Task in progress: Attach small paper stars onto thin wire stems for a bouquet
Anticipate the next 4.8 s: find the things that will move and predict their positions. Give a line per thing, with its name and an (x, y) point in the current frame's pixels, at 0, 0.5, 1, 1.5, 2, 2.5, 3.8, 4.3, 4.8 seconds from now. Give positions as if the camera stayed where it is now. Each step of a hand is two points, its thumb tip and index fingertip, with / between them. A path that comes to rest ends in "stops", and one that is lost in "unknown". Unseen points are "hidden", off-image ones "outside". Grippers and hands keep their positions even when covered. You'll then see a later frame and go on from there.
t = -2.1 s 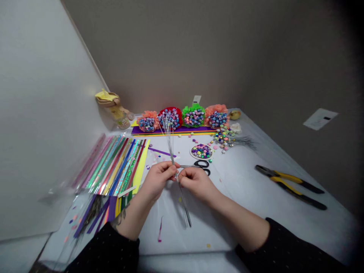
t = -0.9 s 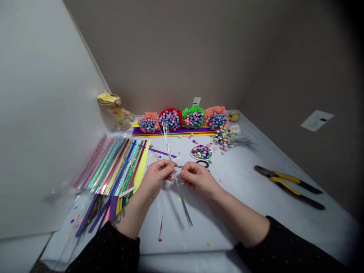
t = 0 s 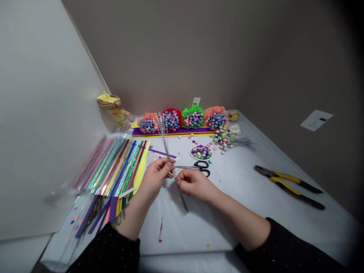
bundle of thin silver wires: (171, 167) (175, 164) (176, 164) (176, 164) (177, 164) (177, 161) (163, 156) (164, 152) (168, 154)
left hand: (174, 163)/(175, 162) (181, 173)/(180, 174) (179, 173)/(180, 172) (179, 171)/(181, 167) (180, 169)/(174, 171) (174, 170)/(173, 165) (177, 168)/(174, 172) (176, 170)/(176, 173) (172, 171)/(175, 173)
right hand: (180, 185)/(179, 185) (181, 175)/(185, 180) (178, 177)/(181, 180) (177, 177)/(182, 181) (182, 175)/(182, 178) (191, 167)/(187, 171) (178, 178)/(182, 180) (177, 181)/(182, 182) (177, 182)/(181, 182)

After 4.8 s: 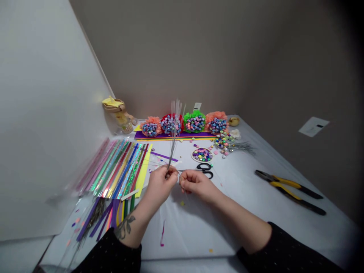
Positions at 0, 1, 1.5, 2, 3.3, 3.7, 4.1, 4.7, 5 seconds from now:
bundle of thin silver wires: (171, 157) (174, 161) (173, 161) (179, 163) (167, 157) (161, 156) (151, 154) (134, 167) hidden
thin silver wire stem: (181, 177) (186, 185) (185, 182) (185, 185) (190, 172) (193, 170) (192, 167) (191, 169) (187, 178)
left hand: (175, 173)/(177, 175) (183, 171)/(181, 175) (183, 171)/(180, 175) (175, 172)/(178, 175) (176, 167)/(173, 168) (171, 160)/(169, 166) (168, 161)/(163, 164) (148, 173)/(147, 170) (128, 182)/(132, 185)
right hand: (180, 185)/(183, 185) (183, 181)/(186, 182) (183, 184)/(185, 184) (183, 183)/(185, 184) (188, 169)/(191, 172) (191, 165)/(195, 168) (192, 165)/(195, 168) (190, 170)/(192, 171) (184, 180)/(188, 183)

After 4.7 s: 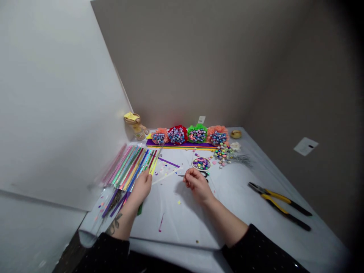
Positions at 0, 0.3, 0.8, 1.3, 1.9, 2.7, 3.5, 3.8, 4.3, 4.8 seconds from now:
thin silver wire stem: (187, 174) (182, 181) (168, 208) (177, 207) (175, 208) (176, 212) (178, 208) (179, 205) (179, 206) (174, 199)
left hand: (154, 174)/(154, 171) (140, 178)/(142, 181) (167, 197)/(170, 197) (178, 198)/(177, 202) (173, 197)/(172, 205) (173, 194)/(172, 199) (177, 198)/(177, 195) (181, 200)/(180, 197) (178, 198)/(176, 197) (177, 209)/(174, 211)
right hand: (185, 175)/(187, 176) (180, 182)/(183, 185) (171, 220)/(172, 224) (175, 211)/(177, 218) (173, 216)/(179, 223) (177, 217)/(177, 221) (179, 213)/(181, 215) (179, 208)/(182, 209) (179, 207)/(180, 210) (176, 199)/(175, 200)

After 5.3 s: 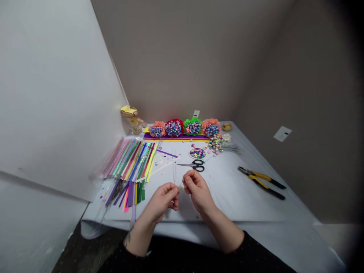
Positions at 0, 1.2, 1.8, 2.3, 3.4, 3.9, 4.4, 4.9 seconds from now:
thin silver wire stem: (181, 184) (184, 190) (200, 177) (198, 179) (193, 191) (192, 191) (183, 187) (180, 183)
left hand: (180, 188)/(178, 194) (184, 197)/(181, 203) (181, 208)/(178, 214) (177, 202)/(175, 208) (168, 183)/(167, 183) (162, 182)/(164, 184) (182, 189)/(183, 193) (181, 187)/(182, 190)
right hand: (186, 177)/(186, 180) (186, 187)/(188, 188) (207, 171)/(209, 174) (207, 170)/(209, 172) (193, 186)/(195, 189) (193, 187)/(194, 190) (184, 183)/(186, 187) (183, 181)/(184, 184)

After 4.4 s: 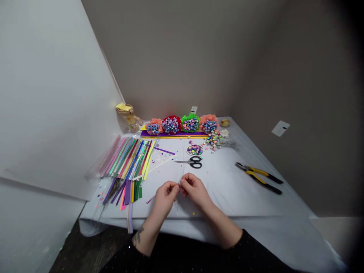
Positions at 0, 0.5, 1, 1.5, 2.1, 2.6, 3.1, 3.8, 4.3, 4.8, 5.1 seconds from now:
thin silver wire stem: (180, 184) (177, 180) (178, 182) (177, 181) (176, 178) (181, 172) (183, 174) (183, 176) (195, 175) (193, 173) (194, 170)
left hand: (179, 186)/(179, 190) (177, 184)/(179, 187) (179, 188)/(178, 191) (178, 187)/(178, 191) (178, 186)/(179, 186) (177, 191)/(184, 191) (179, 193)/(184, 192) (180, 191)/(182, 195) (181, 192)/(185, 191) (165, 182)/(167, 184) (141, 176)/(142, 177)
right hand: (180, 180)/(183, 184) (179, 179)/(181, 181) (181, 176)/(183, 181) (181, 179)/(182, 184) (185, 188)/(184, 176) (179, 182)/(176, 183) (180, 182)/(177, 184) (179, 187)/(177, 189) (195, 173)/(194, 174) (199, 169)/(199, 171) (201, 167)/(202, 170)

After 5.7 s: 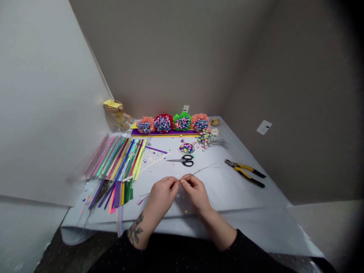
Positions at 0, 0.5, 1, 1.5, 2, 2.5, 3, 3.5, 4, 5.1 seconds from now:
thin silver wire stem: (191, 175) (178, 173) (180, 168) (188, 176) (190, 175) (202, 191) (204, 195) (203, 191) (197, 179) (181, 169)
yellow and black pliers: (243, 171) (241, 170) (227, 185) (188, 192) (186, 191) (187, 190) (189, 191) (190, 191) (189, 189) (190, 179)
left hand: (177, 183)/(180, 185) (165, 183)/(169, 186) (168, 177)/(171, 180) (175, 184)/(178, 184) (176, 185)/(179, 185) (171, 187)/(178, 186) (171, 188)/(179, 188) (172, 188)/(179, 187) (176, 183)/(181, 185) (178, 171)/(176, 170)
right hand: (180, 181)/(180, 184) (240, 175)/(242, 173) (220, 191)/(218, 193) (189, 205)/(177, 192) (187, 202)/(181, 202) (193, 198)/(186, 194) (196, 199)/(186, 193) (195, 199)/(186, 193) (188, 194)/(188, 183) (185, 185)/(185, 185)

